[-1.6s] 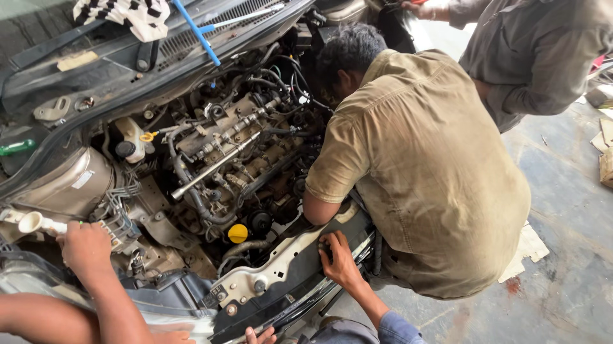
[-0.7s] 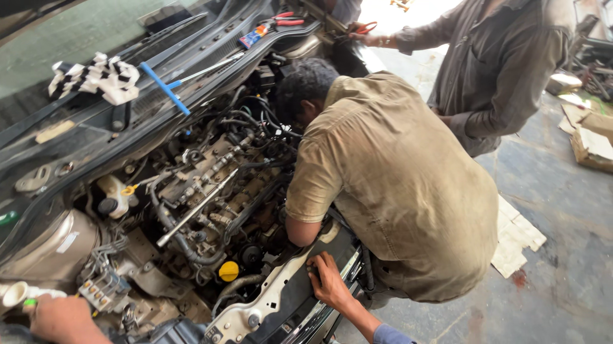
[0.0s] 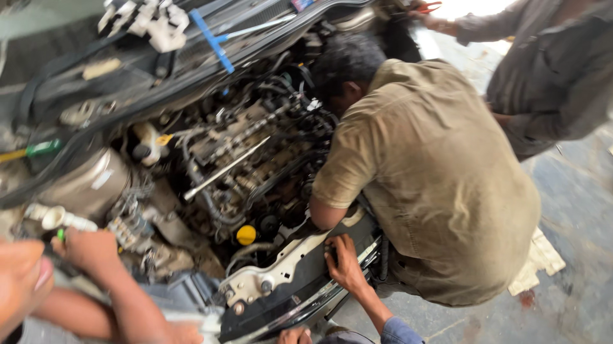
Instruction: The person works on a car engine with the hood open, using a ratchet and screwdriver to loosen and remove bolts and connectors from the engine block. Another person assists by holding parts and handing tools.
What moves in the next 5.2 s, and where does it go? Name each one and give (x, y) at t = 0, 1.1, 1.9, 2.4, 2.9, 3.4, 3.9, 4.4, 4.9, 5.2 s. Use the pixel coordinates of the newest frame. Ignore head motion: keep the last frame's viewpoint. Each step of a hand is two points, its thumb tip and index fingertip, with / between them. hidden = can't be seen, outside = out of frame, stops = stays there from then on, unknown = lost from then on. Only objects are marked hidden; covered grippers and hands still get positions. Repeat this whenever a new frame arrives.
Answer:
left hand: (98, 212)/(95, 220) (249, 195)/(254, 196) (206, 211)/(190, 203) (202, 208)/(192, 199) (174, 219)/(179, 214) (195, 208)/(183, 196) (190, 206)/(182, 187) (187, 212)/(175, 192) (188, 210)/(174, 191) (184, 215)/(172, 196)
right hand: (321, 247)/(322, 232) (276, 226)/(271, 227) (238, 191)/(227, 187) (250, 195)/(246, 197) (211, 278)/(208, 277) (198, 277)/(197, 271) (196, 267)/(197, 258) (192, 262)/(191, 256) stops

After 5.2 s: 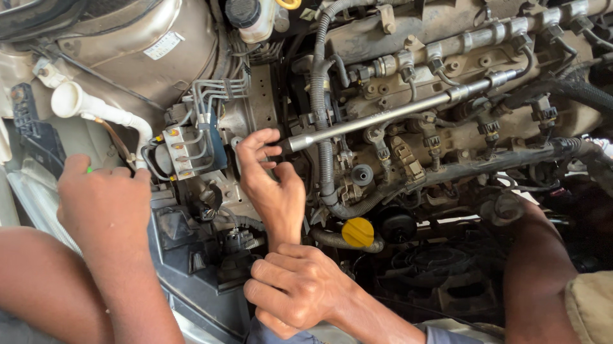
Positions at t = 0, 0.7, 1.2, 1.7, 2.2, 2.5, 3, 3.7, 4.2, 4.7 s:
left hand: (279, 169)/(271, 133) (284, 164)/(277, 134) (287, 167)/(293, 144) (288, 143)/(285, 140) (286, 141)/(282, 139) (286, 145)/(283, 140) (307, 155)/(299, 145) (336, 176)/(317, 186) (326, 158)/(312, 184) (377, 196)/(370, 159)
right hand: (265, 297)/(265, 290) (265, 304)/(274, 294) (268, 305)/(274, 295) (269, 298)/(262, 284) (268, 301)/(263, 289) (268, 305)/(261, 291) (258, 318)/(261, 305) (273, 330)/(277, 319) (303, 267)/(299, 251) (271, 297)/(266, 285)

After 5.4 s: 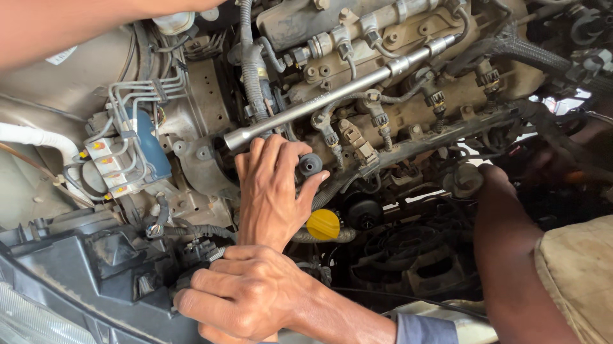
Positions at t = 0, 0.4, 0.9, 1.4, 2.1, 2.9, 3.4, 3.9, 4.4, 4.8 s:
small round black plastic cap: (309, 165) (309, 165) (309, 165) (309, 165) (309, 165) (309, 165) (317, 167) (319, 168) (322, 165) (316, 169)
left hand: (325, 175)/(309, 151) (326, 174)/(307, 154) (328, 173)/(308, 155) (330, 176)/(307, 158) (322, 181)/(322, 160) (293, 167)/(296, 147) (306, 183)/(300, 157) (310, 171)/(304, 154) (305, 184)/(314, 146) (315, 183)/(311, 157)
right hand: (208, 312)/(204, 303) (208, 311)/(204, 302) (208, 312)/(200, 304) (209, 320)/(198, 303) (226, 303)/(208, 294) (356, 135)/(349, 136) (336, 163)/(328, 149) (335, 162)/(331, 150) (342, 162)/(337, 152) (339, 169)/(341, 161)

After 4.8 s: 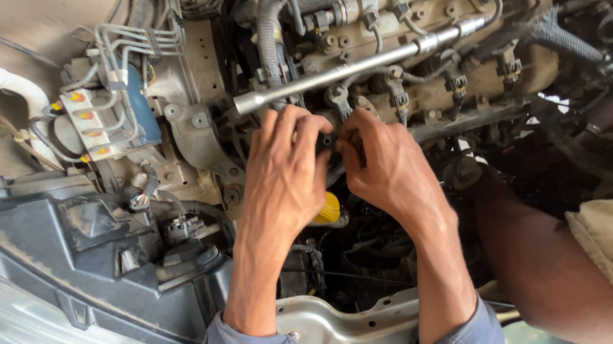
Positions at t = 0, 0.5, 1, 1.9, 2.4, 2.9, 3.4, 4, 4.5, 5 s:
left hand: (321, 158)/(321, 129) (313, 148)/(310, 137) (315, 158)/(312, 136) (313, 147)/(307, 145) (311, 153)/(309, 142) (315, 153)/(309, 144) (313, 152)/(308, 138) stops
right hand: (348, 145)/(351, 136) (359, 139)/(347, 131) (338, 158)/(340, 130) (343, 136)/(346, 132) (341, 150)/(342, 125) (347, 142)/(346, 126) (340, 154)/(340, 131) (339, 153)/(339, 130) stops

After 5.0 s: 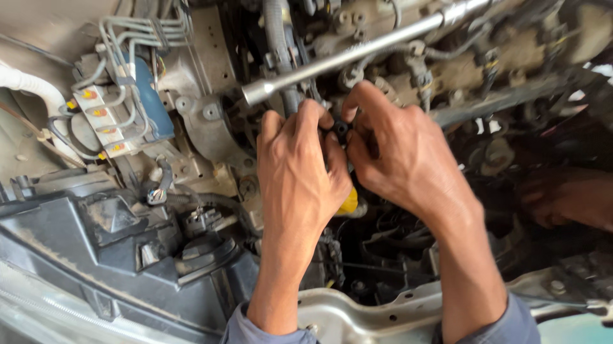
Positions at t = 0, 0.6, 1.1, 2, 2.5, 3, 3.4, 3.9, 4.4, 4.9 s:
small round black plastic cap: (341, 129) (337, 125) (325, 112) hidden hidden (336, 120) stops
left hand: (326, 137)/(324, 126) (294, 115)/(288, 94) (300, 109)/(287, 74) (309, 117)/(315, 96) (302, 105)/(303, 92) (310, 114)/(316, 107) (323, 128)/(320, 117) stops
right hand: (357, 135)/(354, 114) (360, 120)/(350, 104) (335, 118)/(336, 110) (331, 131)/(338, 110) (315, 140)/(326, 109) (370, 95)/(359, 87) (353, 129)/(358, 110) (341, 140)/(346, 111) (342, 136)/(347, 106) (341, 137)/(347, 106)

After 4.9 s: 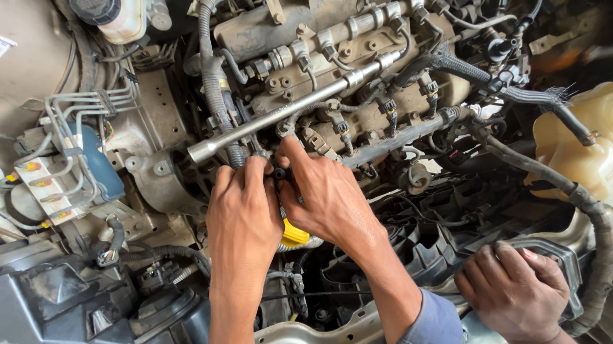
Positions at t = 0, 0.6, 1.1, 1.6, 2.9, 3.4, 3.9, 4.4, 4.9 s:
right hand: (285, 185)/(287, 157) (290, 177)/(288, 154) (295, 174)/(287, 151) (294, 176)/(288, 153) (287, 178)/(285, 163) (285, 172)/(285, 163) (295, 174)/(286, 157) (289, 177)/(286, 157) (290, 179)/(285, 160)

